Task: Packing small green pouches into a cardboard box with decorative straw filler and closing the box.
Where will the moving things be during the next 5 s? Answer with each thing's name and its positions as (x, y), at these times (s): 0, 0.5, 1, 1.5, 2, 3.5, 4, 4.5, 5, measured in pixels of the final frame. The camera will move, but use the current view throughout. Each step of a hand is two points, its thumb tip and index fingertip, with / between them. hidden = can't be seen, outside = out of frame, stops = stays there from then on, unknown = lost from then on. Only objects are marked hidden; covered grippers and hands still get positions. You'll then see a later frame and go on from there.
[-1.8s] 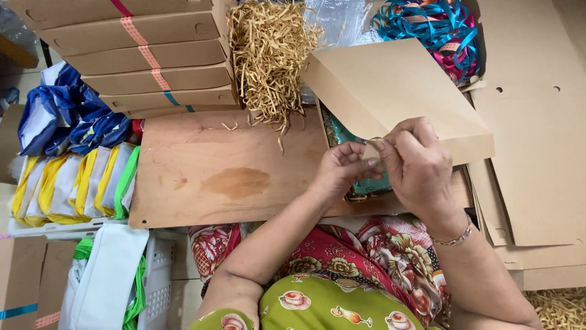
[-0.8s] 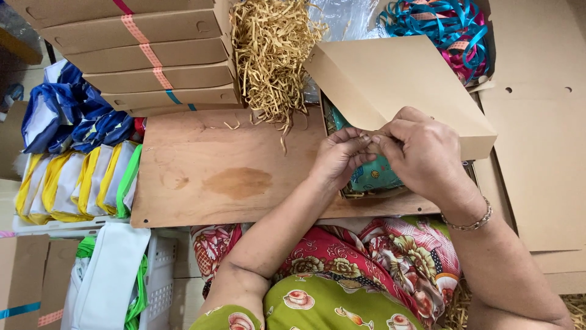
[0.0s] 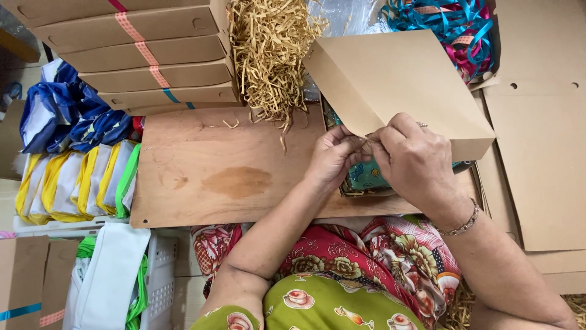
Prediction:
left hand: (364, 139)/(361, 135) (365, 136)/(361, 132) (362, 138)/(359, 133) (361, 144)/(361, 132) (363, 142)/(362, 133) (364, 149)/(357, 138) (359, 150)/(357, 132) (347, 157)/(332, 143) (354, 164)/(333, 151)
right hand: (374, 139)/(379, 142) (371, 139)/(379, 141) (369, 140)/(379, 143) (374, 147)/(377, 153) (374, 143)/(379, 156) (378, 154)/(377, 152) (376, 159)/(374, 151) (414, 160)/(417, 153) (475, 140)/(483, 140)

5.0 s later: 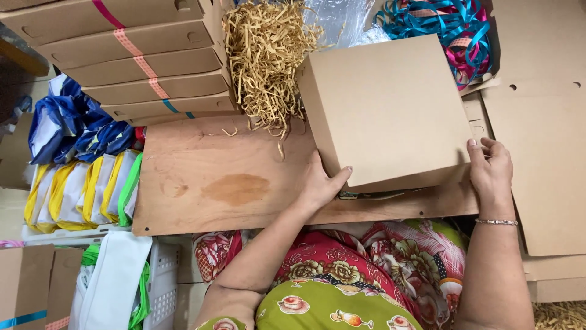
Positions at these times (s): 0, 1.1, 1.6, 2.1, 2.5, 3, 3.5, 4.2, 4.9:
brown cardboard box with hinged lid: (386, 116) (403, 124) (402, 114) (399, 110) (394, 102) (387, 102) (385, 108) (385, 111) (383, 103)
left hand: (349, 168)/(328, 156) (341, 144)/(334, 129) (283, 123)/(302, 109) (336, 135)/(316, 122) (365, 160)/(351, 152) (366, 176)/(349, 159) (366, 173)/(351, 151) (377, 189)/(369, 178) (386, 175)/(380, 173)
right hand: (473, 141)/(482, 141) (456, 181)/(451, 169) (439, 173)/(452, 158) (418, 170)/(425, 178) (396, 158)/(396, 170) (395, 171)/(385, 179) (399, 188)/(383, 203) (401, 187)/(398, 185) (398, 179)/(398, 178)

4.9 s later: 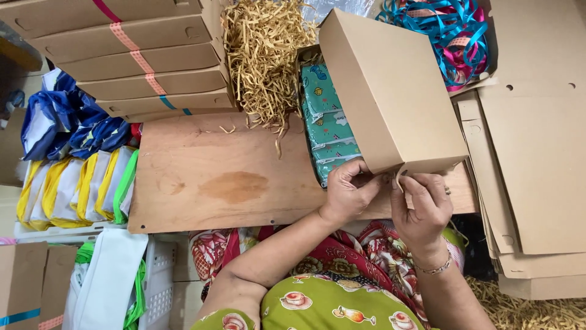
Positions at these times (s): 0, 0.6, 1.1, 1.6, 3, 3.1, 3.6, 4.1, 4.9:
left hand: (385, 175)/(379, 173) (378, 178)/(373, 176) (373, 180)/(367, 179) (368, 180)/(366, 177) (368, 177)/(359, 173) (369, 174)/(361, 172) (364, 174)/(360, 165) (368, 193)/(357, 172) (344, 99)/(320, 109)
right hand: (397, 178)/(397, 178) (388, 174)/(391, 178) (382, 173)/(386, 177) (374, 184)/(381, 183) (380, 185)/(382, 183) (381, 187)/(383, 184) (404, 176)/(381, 179) (410, 174)/(401, 181) (417, 172)/(404, 174)

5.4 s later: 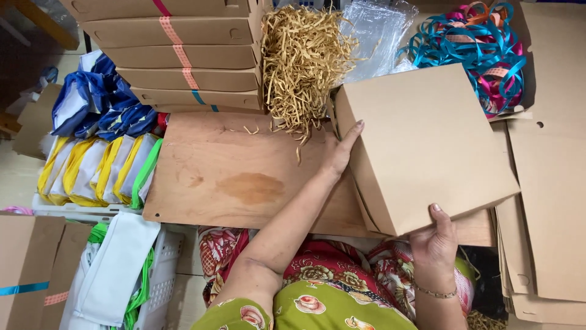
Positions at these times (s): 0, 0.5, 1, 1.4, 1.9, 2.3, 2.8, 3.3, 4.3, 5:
brown cardboard box with hinged lid: (421, 148) (464, 169) (430, 165) (384, 147) stops
left hand: (361, 124)/(359, 120) (342, 106)/(344, 103) (311, 183)/(321, 157) (293, 167)/(297, 164) (293, 198)/(289, 162) (305, 192)/(296, 162) (315, 195)/(296, 159) (317, 196)/(291, 170) (319, 198)/(292, 176) (316, 194)/(297, 177)
right hand: (432, 208)/(438, 209) (506, 243)/(514, 228) (489, 226)/(497, 189) (435, 179)/(434, 163) (417, 240)/(464, 196) (406, 231)/(451, 199) (405, 227)/(450, 199) (363, 217)/(381, 188) (335, 201)/(335, 169) (331, 199)/(322, 174)

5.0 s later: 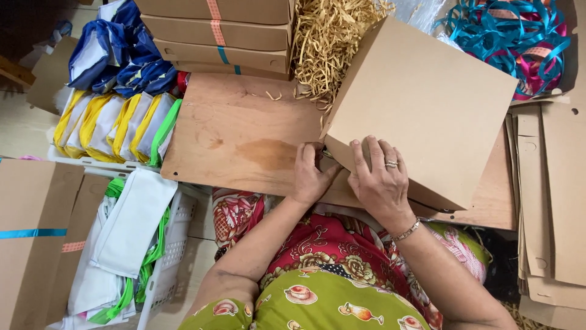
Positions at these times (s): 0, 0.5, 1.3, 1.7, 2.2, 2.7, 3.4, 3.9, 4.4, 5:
brown cardboard box with hinged lid: (418, 116) (425, 117) (430, 117) (431, 119) (433, 118) stops
left hand: (340, 165)/(321, 147) (342, 159)/(327, 143) (335, 132)/(317, 133) (351, 129)/(328, 139) (352, 131)/(331, 135) (348, 133)/(333, 138) (361, 148)/(333, 150) (373, 151)/(354, 154) (391, 147)/(366, 150) (375, 153)/(355, 153)
right hand: (358, 168)/(353, 141) (358, 164)/(357, 138) (347, 170)/(352, 144) (349, 167)/(353, 143) (362, 173)/(367, 145) (366, 168)/(365, 146) (376, 182)/(382, 155) (386, 184)/(387, 153) (387, 185)/(390, 153) (393, 179)/(415, 158)

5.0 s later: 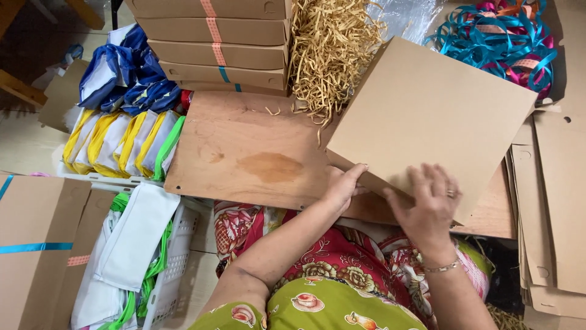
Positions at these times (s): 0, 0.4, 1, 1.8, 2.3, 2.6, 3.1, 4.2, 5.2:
brown cardboard box with hinged lid: (428, 130) (428, 133) (469, 129) (441, 107) (446, 104) (448, 99) (451, 96) stops
left hand: (371, 165)/(352, 165) (367, 166)/(350, 164) (384, 165)/(356, 134) (402, 174)/(377, 125) (410, 184)/(389, 131) (410, 169)/(400, 137) (413, 166)/(414, 145) (415, 162)/(409, 146) (420, 160)/(422, 146)
right hand: (389, 190)/(409, 169) (466, 179)/(475, 162) (474, 205)/(496, 183) (435, 185)/(455, 185) (431, 176)/(451, 142) (437, 168)/(452, 140) (444, 168)/(461, 140) (428, 162)/(455, 133) (442, 160)/(472, 133)

